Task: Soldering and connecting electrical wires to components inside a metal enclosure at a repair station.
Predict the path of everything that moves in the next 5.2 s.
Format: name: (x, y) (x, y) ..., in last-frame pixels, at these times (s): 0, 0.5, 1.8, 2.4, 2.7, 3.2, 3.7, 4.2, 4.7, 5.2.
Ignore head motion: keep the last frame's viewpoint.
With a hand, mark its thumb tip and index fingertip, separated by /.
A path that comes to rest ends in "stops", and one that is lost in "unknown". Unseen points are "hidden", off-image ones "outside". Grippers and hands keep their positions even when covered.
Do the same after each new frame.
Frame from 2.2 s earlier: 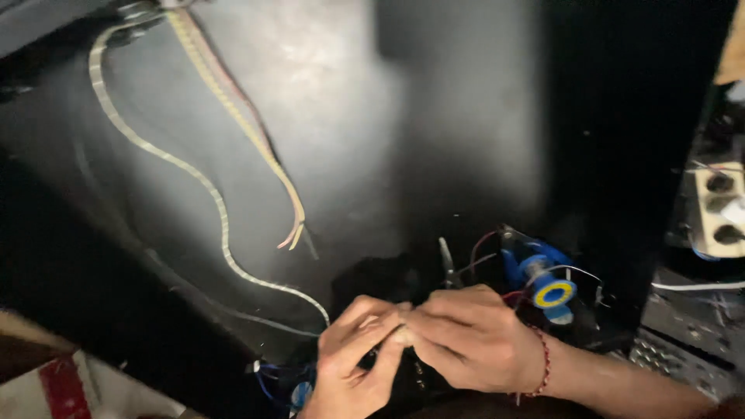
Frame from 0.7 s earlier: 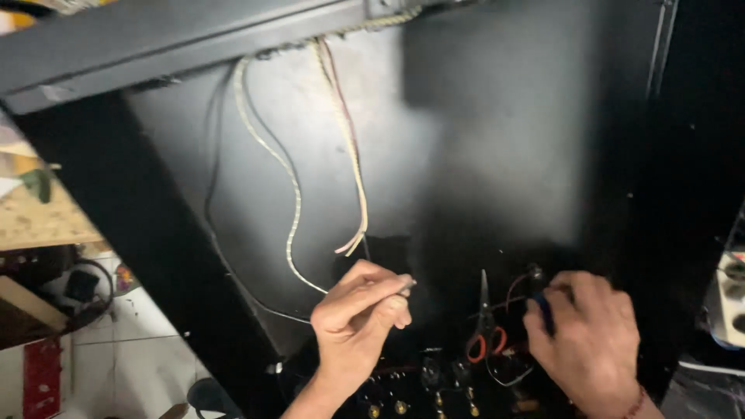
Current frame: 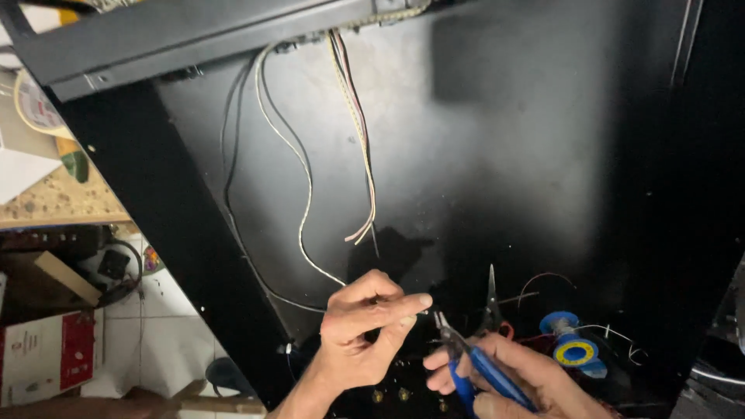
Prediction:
blue-handled wire cutters: (468, 358) (470, 327) (433, 304) (436, 305) (438, 306) (442, 318) (442, 322) (476, 342) (489, 324) (442, 316)
black cable: (244, 254) (246, 252) (251, 236) (252, 238) (253, 236) (254, 238) (248, 230) (241, 237) (242, 241) (240, 243)
left hand: (412, 309)/(426, 298) (400, 296)/(406, 280) (397, 294)/(402, 273) (397, 294)/(405, 273) (400, 295)/(410, 273) (405, 297)/(417, 278) (407, 306)/(415, 283) (425, 320)/(424, 324) (400, 320)/(415, 310) (380, 304)/(406, 304)
right hand: (467, 395)/(436, 362) (450, 349)/(464, 326) (419, 331)/(439, 306) (425, 328)/(442, 310) (426, 328)/(443, 310) (432, 327)/(453, 321) (437, 328)/(433, 327) (457, 353)/(480, 346) (480, 335)/(475, 340) (426, 335)/(458, 319)

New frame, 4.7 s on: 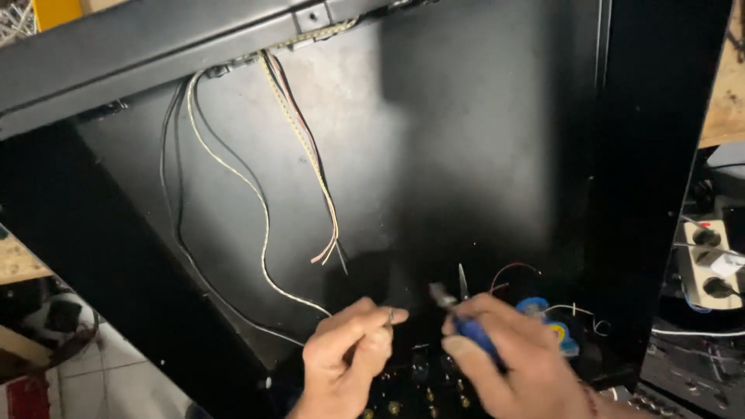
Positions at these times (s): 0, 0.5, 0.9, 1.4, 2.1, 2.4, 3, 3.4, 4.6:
blue-handled wire cutters: (466, 322) (419, 320) (418, 322) (422, 313) (423, 303) (437, 317) (466, 293) (426, 331) (405, 325)
left hand: (379, 332)/(392, 318) (356, 319)/(383, 314) (359, 316)/(383, 314) (366, 317)/(381, 304) (376, 324)/(385, 312) (390, 335)/(392, 324) (382, 343)/(394, 325) (373, 337)/(377, 315) (375, 328)/(374, 307)
right hand: (459, 333)/(455, 338) (407, 341)/(437, 319) (407, 341)/(434, 326) (405, 331)/(434, 311) (413, 312)/(441, 299) (417, 343)/(457, 320) (443, 317)/(476, 293) (412, 354)/(446, 325) (387, 348)/(413, 318)

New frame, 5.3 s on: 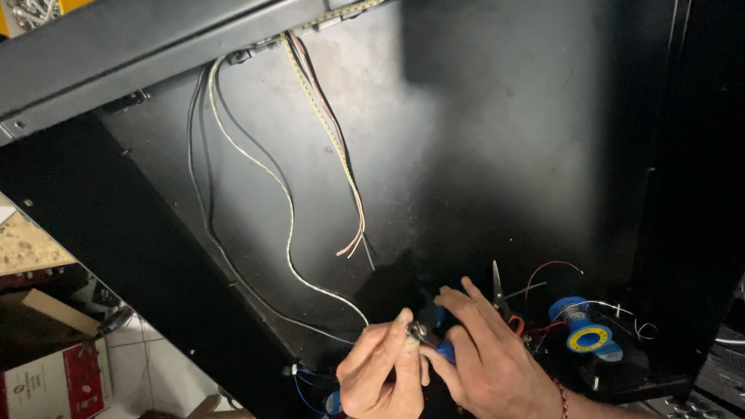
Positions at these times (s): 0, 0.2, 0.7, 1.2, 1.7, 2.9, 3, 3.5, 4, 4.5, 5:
blue-handled wire cutters: (440, 335) (441, 329) (438, 331) (438, 334) (443, 335) (534, 310) stops
left hand: (415, 335)/(409, 315) (415, 334)/(408, 317) (410, 333)/(404, 316) (408, 331)/(400, 316) (410, 333)/(406, 319) (420, 329)/(431, 316) (423, 327)/(433, 313) (422, 323)/(437, 328) (412, 318)/(409, 306) (424, 345)/(427, 319) (417, 339)/(424, 321)
right hand: (417, 348)/(449, 343) (425, 334)/(440, 313) (448, 342)/(438, 322) (454, 328)/(451, 333) (423, 344)/(459, 328) (440, 313)/(423, 311) (441, 309)/(427, 316) (440, 314)/(435, 330) (438, 323)/(445, 344) (435, 330)/(435, 332) (434, 331)/(431, 329)

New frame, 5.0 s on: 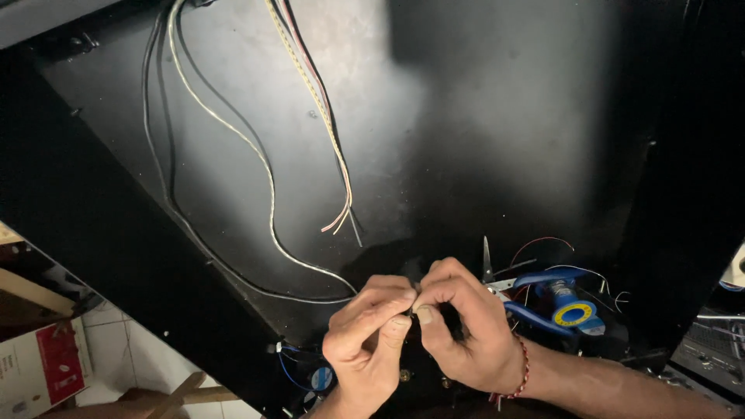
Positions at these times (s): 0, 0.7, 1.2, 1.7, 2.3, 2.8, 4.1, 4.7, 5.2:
black cable: (207, 251) (207, 251) (205, 254) (205, 252) (206, 254) (205, 256) (211, 258) (223, 249) (213, 255)
left hand: (405, 318)/(413, 300) (399, 313)/(415, 294) (416, 307)/(416, 292) (399, 298)/(408, 308) (400, 302)/(407, 306) (406, 303)/(415, 320) (412, 318)/(422, 326) (402, 305)/(412, 317) (420, 307)/(427, 321)
right hand: (423, 310)/(419, 307) (416, 320)/(413, 300) (429, 294)/(429, 311) (419, 310)/(437, 322) (427, 307)/(415, 290) (421, 309)/(425, 313) (443, 322)/(430, 314) (434, 313)/(425, 308) (441, 313)/(425, 303)

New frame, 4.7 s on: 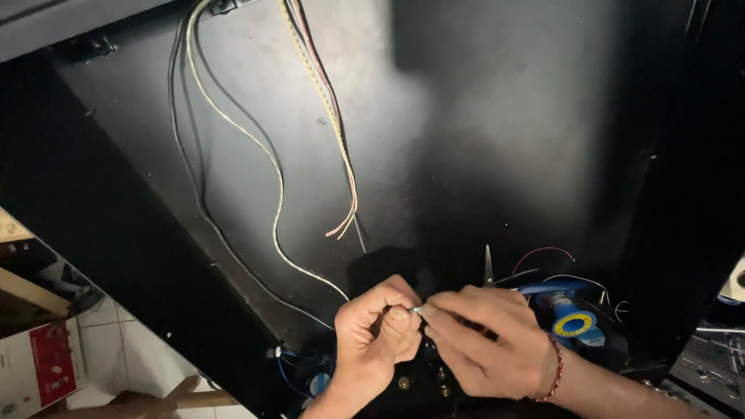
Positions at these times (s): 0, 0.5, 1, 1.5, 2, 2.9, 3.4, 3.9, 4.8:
black cable: (231, 250) (221, 256) (222, 257) (222, 265) (220, 264) (222, 264) (224, 268) (230, 272) (226, 279)
left hand: (406, 310)/(415, 322) (424, 312)/(430, 327) (422, 311)/(417, 317) (405, 330)/(408, 327) (393, 324)/(403, 323) (401, 325)/(402, 322) (408, 367)/(399, 371) (409, 381)/(403, 391) (406, 369)/(412, 371)
right hand: (437, 319)/(429, 313) (445, 319)/(429, 308) (441, 321)/(448, 335) (423, 337)/(424, 349) (418, 345)/(416, 330) (432, 333)/(437, 345) (418, 356)/(422, 372) (426, 371)/(438, 387) (421, 375)/(420, 361)

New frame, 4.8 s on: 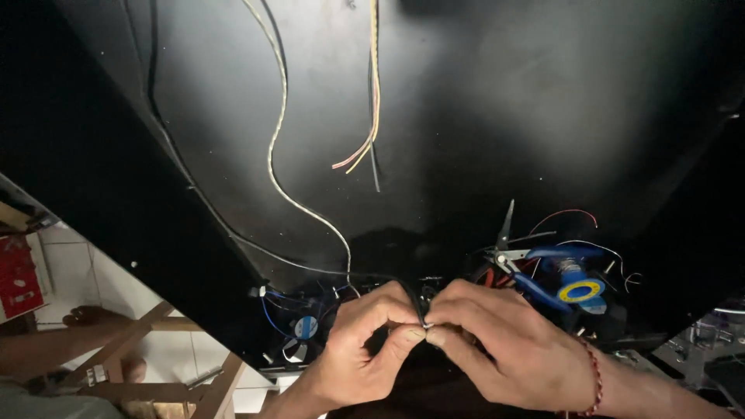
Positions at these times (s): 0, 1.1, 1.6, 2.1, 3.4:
black cable: (207, 207) (200, 195) (234, 179) (209, 201) (209, 186)
left hand: (418, 329)/(421, 330) (397, 301)/(410, 287) (434, 282)/(437, 265) (431, 274)/(443, 286) (448, 290)/(439, 293)
right hand: (431, 336)/(431, 321) (435, 295)/(424, 292) (433, 287)/(435, 284) (453, 281)/(448, 285) (456, 284)/(450, 297)

